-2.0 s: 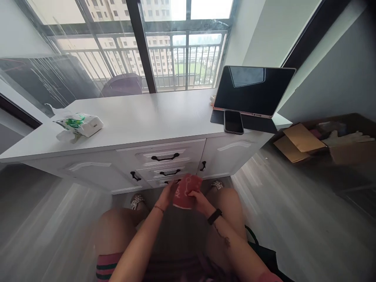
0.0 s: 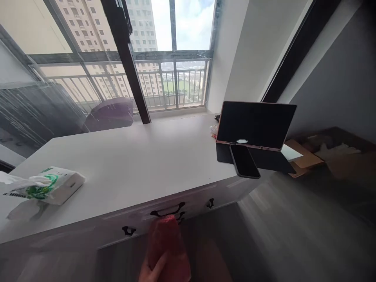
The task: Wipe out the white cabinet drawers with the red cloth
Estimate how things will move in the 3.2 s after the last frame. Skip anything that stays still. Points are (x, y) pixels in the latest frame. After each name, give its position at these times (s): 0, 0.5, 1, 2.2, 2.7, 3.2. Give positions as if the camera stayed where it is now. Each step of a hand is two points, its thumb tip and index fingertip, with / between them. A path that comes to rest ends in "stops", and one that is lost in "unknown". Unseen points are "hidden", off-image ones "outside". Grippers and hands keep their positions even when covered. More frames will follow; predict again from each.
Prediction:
red cloth: (167, 247) outside hidden hidden hidden hidden
white drawer with black handle: (167, 209) (167, 209) (167, 209) (169, 207) (172, 229) (175, 268)
left hand: (166, 248)/(160, 235) outside unknown

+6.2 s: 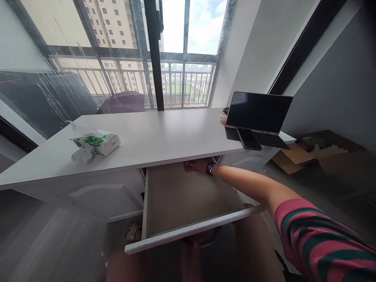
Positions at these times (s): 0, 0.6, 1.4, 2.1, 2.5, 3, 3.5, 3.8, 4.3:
red cloth: hidden (203, 204) (200, 195) (156, 218) (223, 188) (225, 203) (181, 226) (162, 228) (171, 212)
white drawer with black handle: (191, 219) (191, 214) (192, 203) (192, 201) (192, 200) (193, 200) (192, 199) stops
left hand: (194, 239)/(196, 237) (194, 237)/(190, 224) (194, 216)/(192, 219) unknown

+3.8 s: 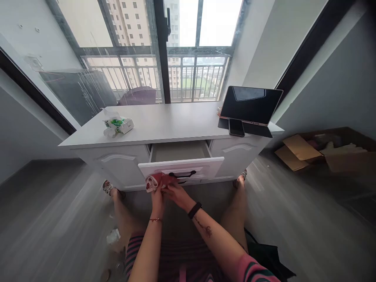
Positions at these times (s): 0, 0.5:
red cloth: (159, 182) (164, 170)
left hand: (162, 181)/(159, 177) (165, 174)/(161, 168)
right hand: (167, 185)/(167, 183) (186, 183)/(184, 172)

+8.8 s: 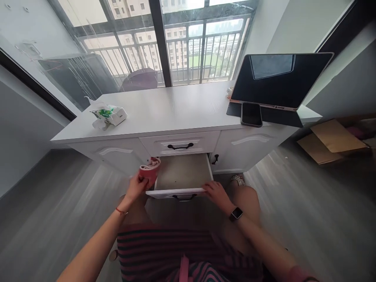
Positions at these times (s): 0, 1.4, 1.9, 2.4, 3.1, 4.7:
red cloth: (149, 172) hidden (202, 181) (174, 185) (181, 181) (169, 216)
white drawer with black handle: (182, 190) (183, 172) (187, 170) (184, 172) stops
right hand: (203, 192)/(201, 188) (212, 164)/(213, 172) (212, 164)/(213, 171) (211, 163)/(215, 171) (211, 164)/(216, 172) (183, 180)/(181, 180)

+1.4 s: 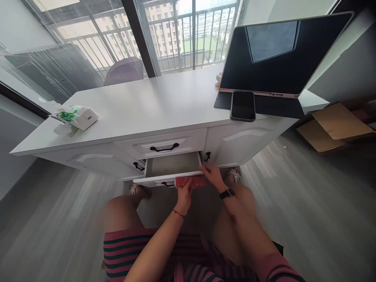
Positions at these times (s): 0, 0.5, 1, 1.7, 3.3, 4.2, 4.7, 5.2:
red cloth: hidden (193, 183) (163, 189) (168, 186) (152, 229) (157, 228) (149, 277) outside
white drawer with black handle: (169, 177) (173, 175) (170, 176) (170, 177) (172, 175) (170, 163) stops
right hand: (200, 166)/(203, 173) (200, 166)/(202, 173) (199, 165)/(204, 173) (199, 166)/(205, 174) (171, 183)/(169, 184) (170, 172)/(169, 169) (163, 261)/(156, 252) outside/(158, 262)

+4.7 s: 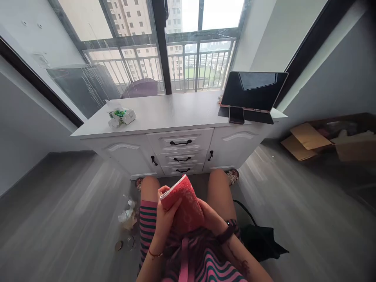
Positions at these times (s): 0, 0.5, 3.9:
red cloth: (183, 206) (186, 219) (163, 186)
white drawer with black handle: (181, 141) (181, 141) (183, 167)
right hand: (191, 199)/(184, 199) (197, 209)/(191, 192) (182, 181)/(179, 177)

